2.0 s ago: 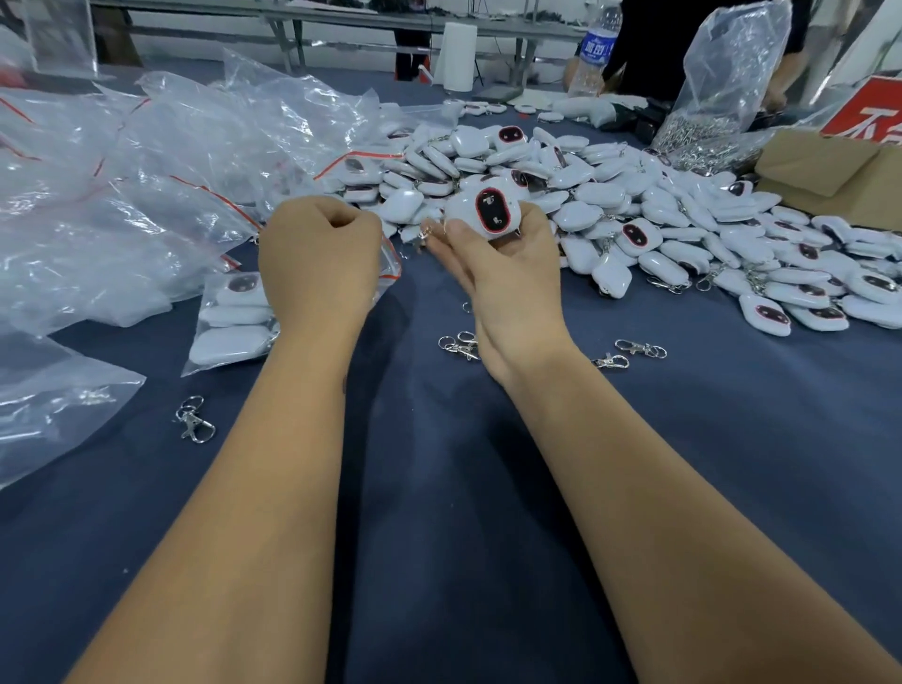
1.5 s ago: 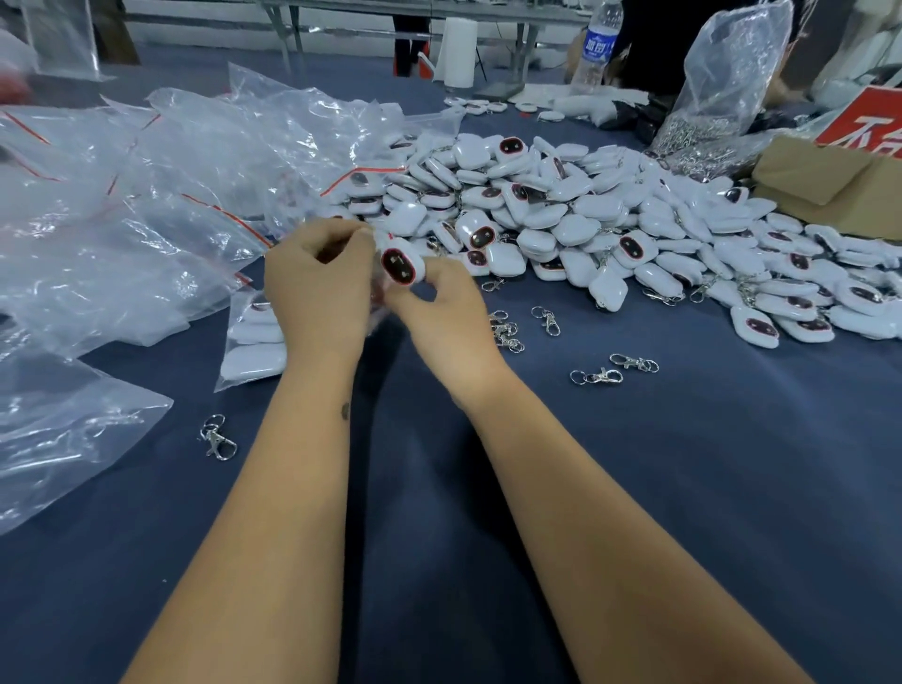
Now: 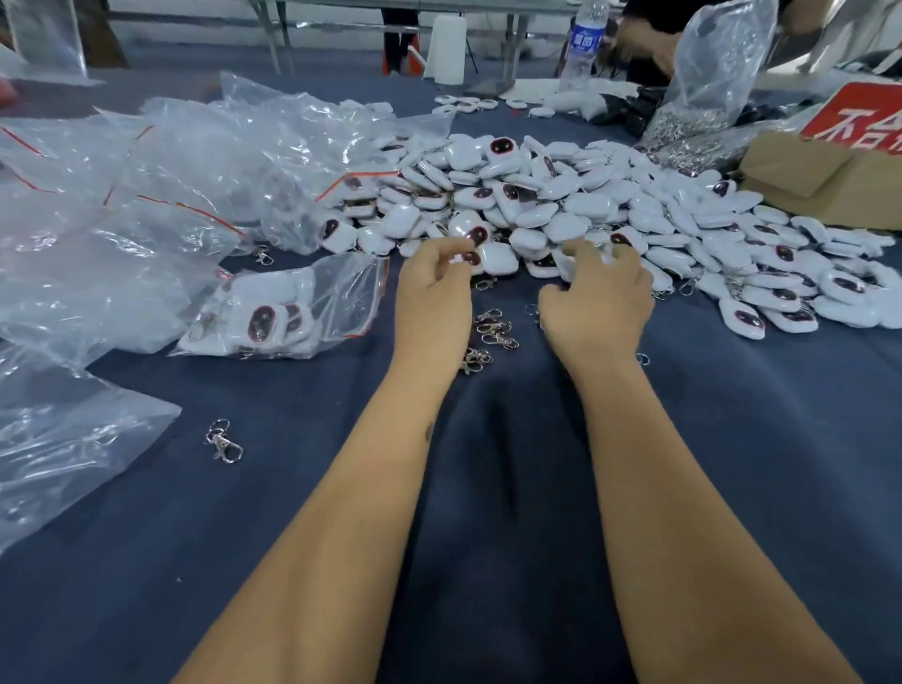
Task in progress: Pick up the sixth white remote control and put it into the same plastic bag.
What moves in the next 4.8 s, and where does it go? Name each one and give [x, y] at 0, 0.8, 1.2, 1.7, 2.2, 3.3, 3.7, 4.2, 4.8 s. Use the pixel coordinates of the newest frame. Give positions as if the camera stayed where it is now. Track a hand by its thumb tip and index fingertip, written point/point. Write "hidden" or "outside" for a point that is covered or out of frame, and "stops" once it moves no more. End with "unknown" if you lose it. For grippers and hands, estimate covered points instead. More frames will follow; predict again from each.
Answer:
white keychain remote control: [458, 261] [487, 260] [475, 277] [475, 278] [467, 281] [475, 274] [498, 269] [495, 254] [485, 262]
clear zip bag with red seal: [289, 307] [289, 307] [289, 307] [289, 307] [289, 307] [289, 307] [289, 307] [263, 311] [287, 307]
left hand: [462, 267]/[482, 242] [456, 262]/[472, 253] [463, 271]/[473, 263] [463, 272]/[475, 267] [453, 276]/[465, 269] [467, 270]/[473, 263] [395, 282]/[399, 249] [357, 273]/[352, 306] [408, 280]/[390, 270]
right hand: [556, 291]/[566, 256] [476, 268]/[479, 255] [480, 269]/[469, 284] [479, 271]/[468, 286] [471, 277]/[468, 290] [470, 296]/[462, 278] [493, 286]/[491, 263] [481, 266]/[493, 249] [461, 263]/[474, 244]

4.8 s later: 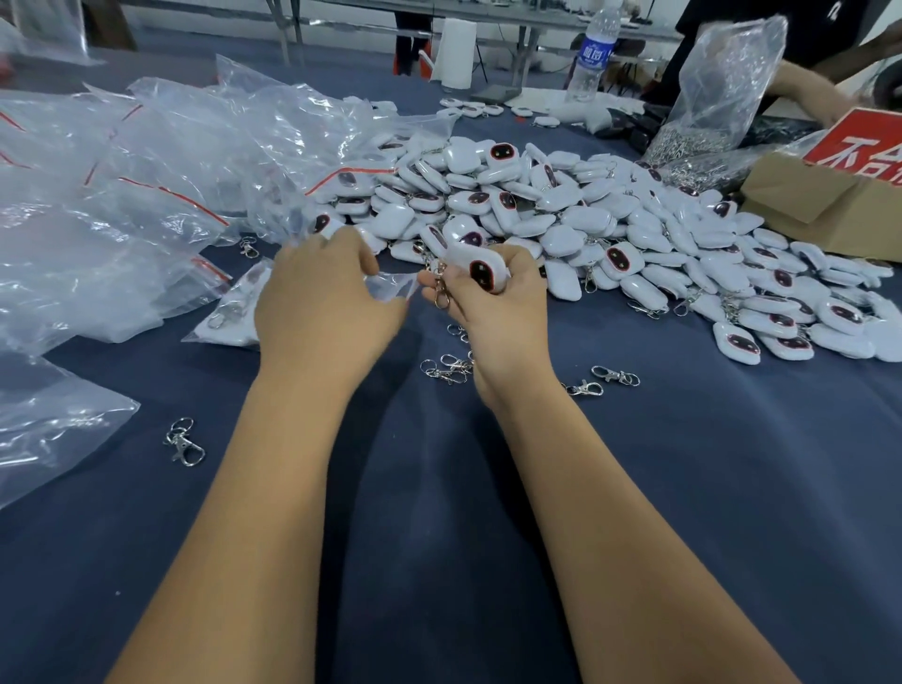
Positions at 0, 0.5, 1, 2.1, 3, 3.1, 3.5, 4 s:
white keychain remote control: [476, 268] [445, 264] [474, 276] [404, 312] [410, 324] stops
clear zip bag with red seal: [261, 303] [288, 315] [440, 295] [423, 331] [434, 325] stops
left hand: [396, 282]/[377, 271] [392, 249]/[407, 273] [506, 316]/[472, 223] [400, 257]/[422, 261] [371, 205]/[401, 220] [384, 225]/[403, 241] [380, 227]/[399, 239] [382, 231]/[393, 237]
right hand: [451, 268]/[466, 249] [417, 273]/[419, 264] [461, 286]/[458, 282] [433, 283]/[451, 310] [497, 238]/[487, 239] [499, 240]/[493, 243] [502, 243]/[498, 243] [495, 244]/[491, 247]

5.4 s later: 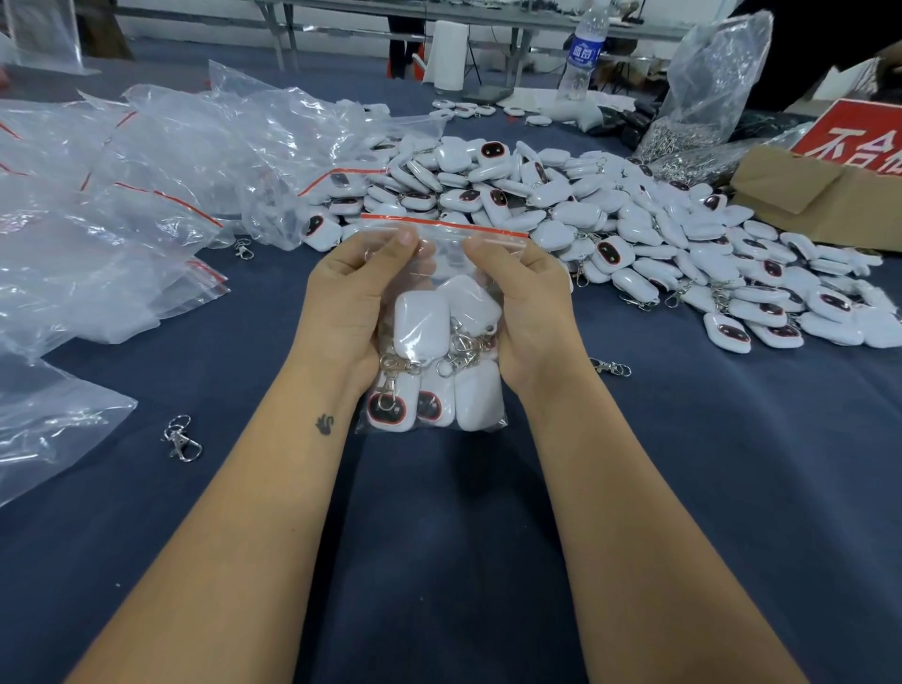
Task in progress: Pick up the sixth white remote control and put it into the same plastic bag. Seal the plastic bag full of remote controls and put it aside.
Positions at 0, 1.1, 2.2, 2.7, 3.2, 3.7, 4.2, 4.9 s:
clear zip bag with red seal: [438, 327] [440, 336] [444, 334] [446, 330] [444, 330] [445, 319] [365, 253] [35, 276]
clear zip bag with red seal: [51, 423] [51, 423] [51, 423] [51, 423] [51, 423] [51, 423] [51, 423] [78, 434]
left hand: [416, 242]/[418, 247] [448, 262]/[448, 246] [443, 249]/[442, 251] [415, 245]/[417, 249] [398, 237]/[410, 247] [424, 244]/[432, 253] [377, 243]/[364, 236] [37, 246]/outside
right hand: [455, 254]/[457, 251] [448, 265]/[443, 258] [443, 261]/[441, 252] [451, 258]/[451, 252] [450, 259]/[451, 254] [487, 234]/[465, 240] [392, 241]/[393, 230] [55, 428]/[106, 405]

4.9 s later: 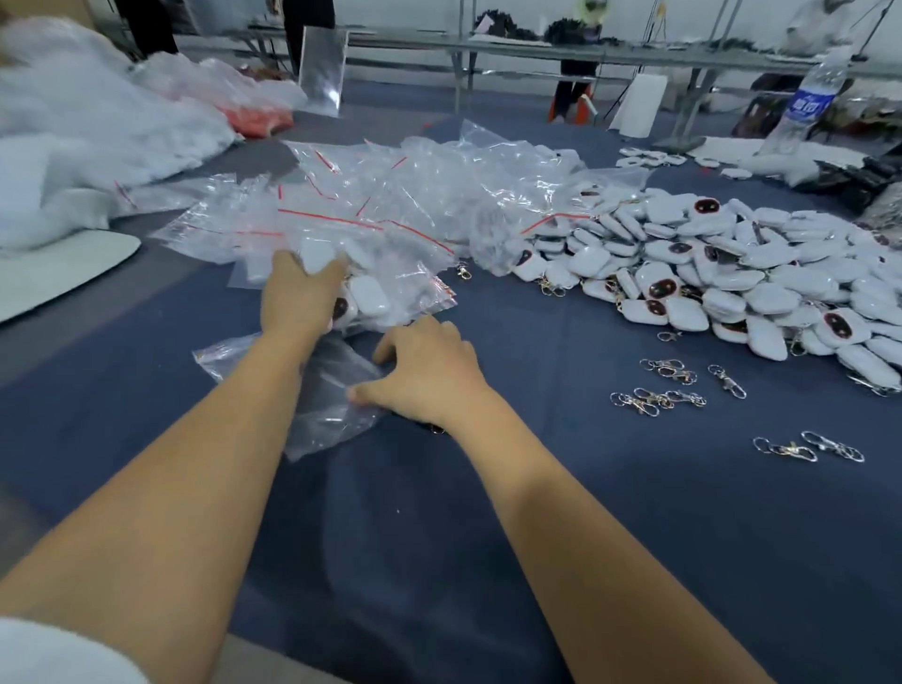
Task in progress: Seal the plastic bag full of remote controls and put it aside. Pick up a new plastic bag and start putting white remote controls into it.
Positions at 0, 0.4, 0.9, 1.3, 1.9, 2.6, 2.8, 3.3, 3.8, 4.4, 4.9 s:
clear zip bag with red seal: [342, 275] [307, 267] [325, 276] stops
clear zip bag with red seal: [321, 392] [462, 340] [576, 257] [559, 264] [510, 307] [470, 319] stops
white keychain remote control: hidden hidden hidden hidden hidden [632, 303] [620, 302] [613, 321] [616, 318] [620, 314] [623, 310]
left hand: [344, 253]/[313, 262] [302, 247]/[253, 235] [568, 252]/[571, 261] [516, 286]/[567, 261] [620, 301]/[627, 316] [612, 316]/[610, 272] [609, 315]/[614, 297] [601, 327]/[616, 312] [595, 316]/[626, 315] [603, 306]/[619, 303] [608, 300]/[625, 298]
right hand: [350, 387]/[381, 378] [544, 330]/[537, 327] [642, 305]/[663, 297] [671, 295]/[644, 301] [635, 335]/[648, 288] [632, 332]/[636, 266] [622, 307]/[624, 278] [613, 322]/[604, 304] [611, 315]/[605, 301] [619, 317]/[608, 298] [614, 322]/[603, 299]

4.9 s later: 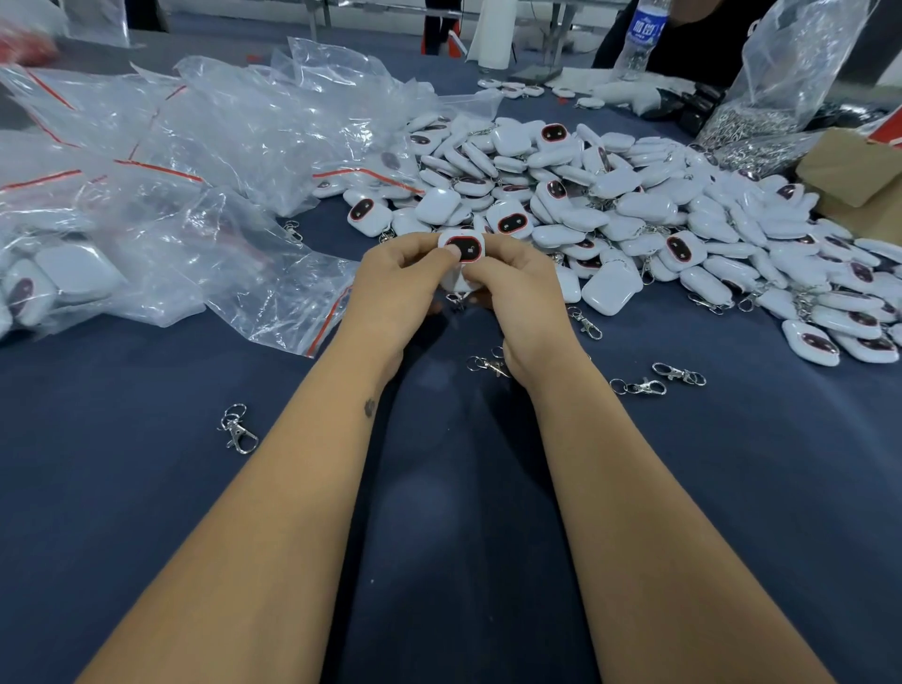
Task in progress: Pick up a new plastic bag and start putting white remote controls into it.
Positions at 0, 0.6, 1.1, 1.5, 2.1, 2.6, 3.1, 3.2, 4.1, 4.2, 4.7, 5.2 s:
clear zip bag with red seal: [282, 295] [282, 295] [262, 281] [324, 271] [407, 252] [328, 257] [262, 263] [279, 266] stops
white keychain remote control: [459, 258] [462, 255] [498, 236] [484, 233] [432, 261] [347, 288] [276, 286] stops
white keychain remote control: [567, 283] [567, 283] [567, 283] [567, 283] [567, 283] [567, 283] [536, 264] [520, 254] [468, 260] [468, 260] [472, 247] [470, 264]
left hand: [452, 249]/[469, 244] [452, 250]/[467, 239] [370, 296]/[362, 277] [419, 280]/[445, 255] [380, 234]/[390, 204] [444, 238]/[454, 237] [394, 266]/[381, 245] [408, 248]/[419, 221] [455, 260]/[463, 219] [459, 259]/[459, 232] [449, 249]/[449, 223] [456, 266]/[473, 257]
right hand: [464, 273]/[447, 248] [459, 273]/[454, 250] [488, 254]/[502, 238] [461, 240]/[477, 224] [415, 264]/[428, 258] [461, 282]/[439, 287] [527, 276]/[525, 254] [519, 258]/[514, 227] [475, 245]/[477, 232] [484, 236]/[481, 233] [473, 250]/[463, 241] [470, 260]/[454, 253]

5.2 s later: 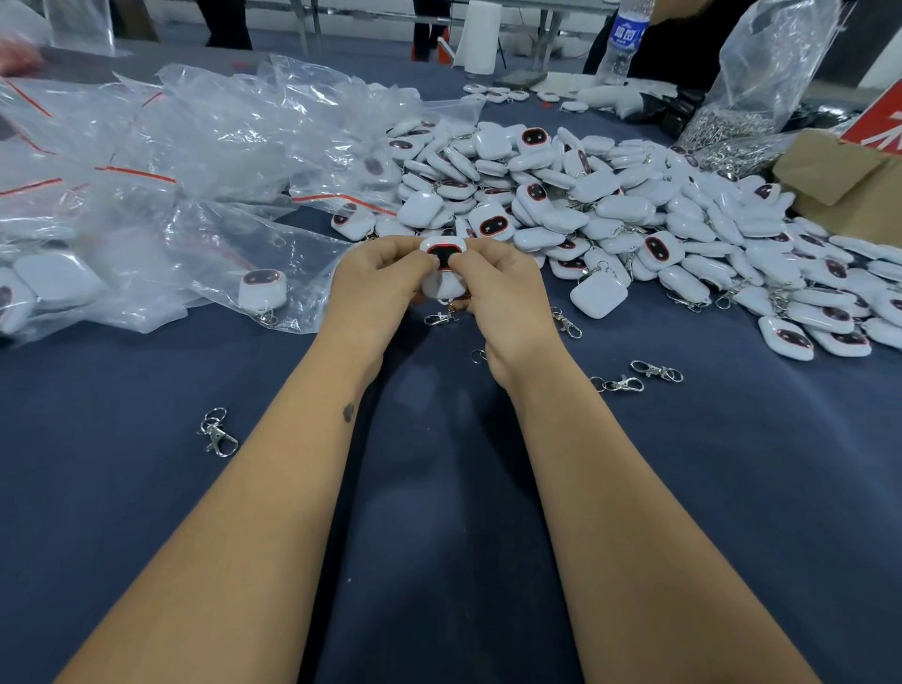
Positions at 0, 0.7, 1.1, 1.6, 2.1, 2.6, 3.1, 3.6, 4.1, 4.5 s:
clear zip bag with red seal: [258, 269] [258, 269] [258, 269] [258, 269] [280, 258] [302, 269] [295, 259] [311, 260] [274, 268] [239, 274]
white keychain remote control: [262, 289] [262, 289] [262, 289] [262, 289] hidden hidden hidden hidden [259, 290] [227, 291]
white keychain remote control: [443, 265] [436, 261] [442, 258] [444, 256] [465, 242] [450, 234] [424, 245] [356, 254] [300, 261] [272, 260]
left hand: [435, 268]/[451, 259] [429, 253]/[437, 243] [435, 256]/[443, 241] [409, 230]/[418, 212] [370, 287]/[374, 257] [398, 261]/[424, 269] [391, 234]/[399, 213] [416, 241]/[420, 215] [390, 292]/[366, 275] [374, 268]/[386, 227]
right hand: [450, 263]/[434, 255] [441, 265]/[430, 245] [432, 281]/[436, 248] [432, 277]/[437, 244] [457, 256]/[471, 236] [435, 244]/[456, 230] [416, 261]/[419, 257] [428, 290]/[406, 280] [504, 273]/[542, 231] [520, 274]/[525, 236]

